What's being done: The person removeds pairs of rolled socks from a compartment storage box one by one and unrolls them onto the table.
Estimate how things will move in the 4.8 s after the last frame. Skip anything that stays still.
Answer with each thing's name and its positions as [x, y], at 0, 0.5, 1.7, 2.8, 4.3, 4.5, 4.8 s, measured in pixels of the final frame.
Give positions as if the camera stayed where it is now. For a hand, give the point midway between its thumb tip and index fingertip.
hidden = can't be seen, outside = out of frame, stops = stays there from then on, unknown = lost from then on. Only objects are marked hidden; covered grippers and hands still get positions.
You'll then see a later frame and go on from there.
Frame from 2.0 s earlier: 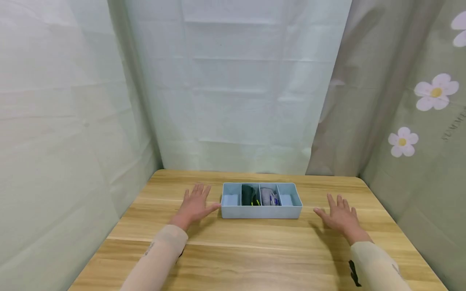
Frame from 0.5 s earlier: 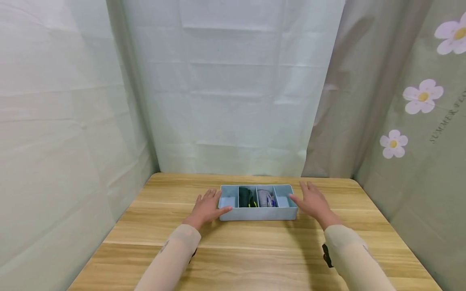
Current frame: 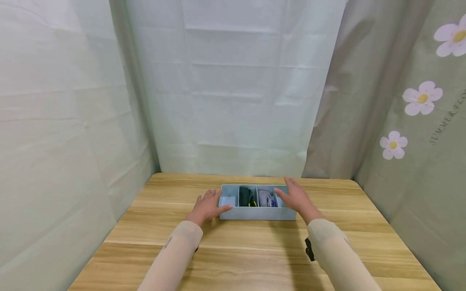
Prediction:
right hand: [273, 183] [264, 182] [258, 189] [260, 187] [261, 190] [259, 192] [257, 195]

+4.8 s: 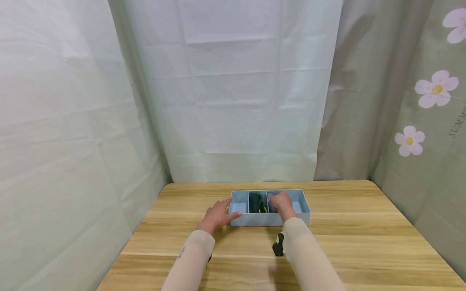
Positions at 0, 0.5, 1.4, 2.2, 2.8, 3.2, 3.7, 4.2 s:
grey pair of socks: [272, 203] [272, 203] [273, 202] [273, 197] [269, 184] [262, 183] [264, 192] [267, 196]
left hand: [229, 206] [229, 209] [229, 209] [249, 194] [257, 185] [251, 182] [252, 189] [255, 193]
right hand: [266, 201] [267, 206] [272, 201] [276, 192] [268, 181] [263, 180] [265, 176] [264, 187]

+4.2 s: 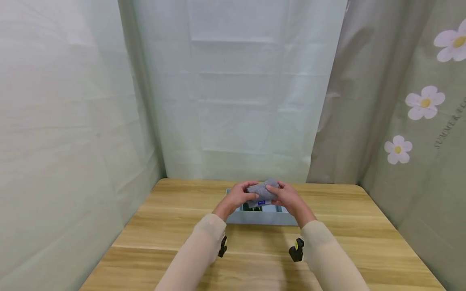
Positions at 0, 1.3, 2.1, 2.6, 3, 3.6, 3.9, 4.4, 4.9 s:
grey pair of socks: [262, 192] [270, 202] [276, 217] [279, 220] [277, 229] [276, 250] [275, 259] [276, 260] [275, 267]
left hand: [251, 190] [257, 201] [264, 214] [264, 212] [263, 225] [262, 247] [260, 258] stops
right hand: [260, 184] [271, 194] [271, 208] [274, 211] [274, 221] [272, 244] [272, 254] [275, 253] [276, 251]

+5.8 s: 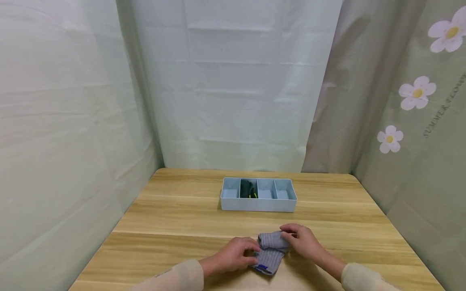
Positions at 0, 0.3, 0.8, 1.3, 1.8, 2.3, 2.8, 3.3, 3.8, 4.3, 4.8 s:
right hand: [272, 232] [270, 242] [268, 240] [267, 237] [267, 230] [268, 231] [268, 232] [267, 228] [267, 226] [269, 228] [270, 222]

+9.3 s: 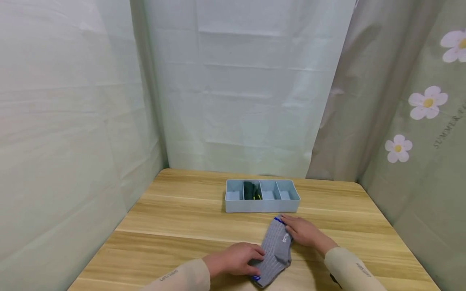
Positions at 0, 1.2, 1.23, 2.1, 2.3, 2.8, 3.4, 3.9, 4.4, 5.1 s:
grey pair of socks: [275, 251] [271, 243] [271, 243] [267, 242] [267, 243] [268, 241] [269, 240] stops
left hand: [254, 269] [245, 248] [244, 249] [234, 238] [232, 236] [232, 227] [238, 234] [238, 230] [245, 230] [251, 231]
right hand: [276, 223] [281, 230] [281, 230] [290, 240] [290, 244] [294, 232] [287, 243] [288, 253] [288, 250] [286, 258]

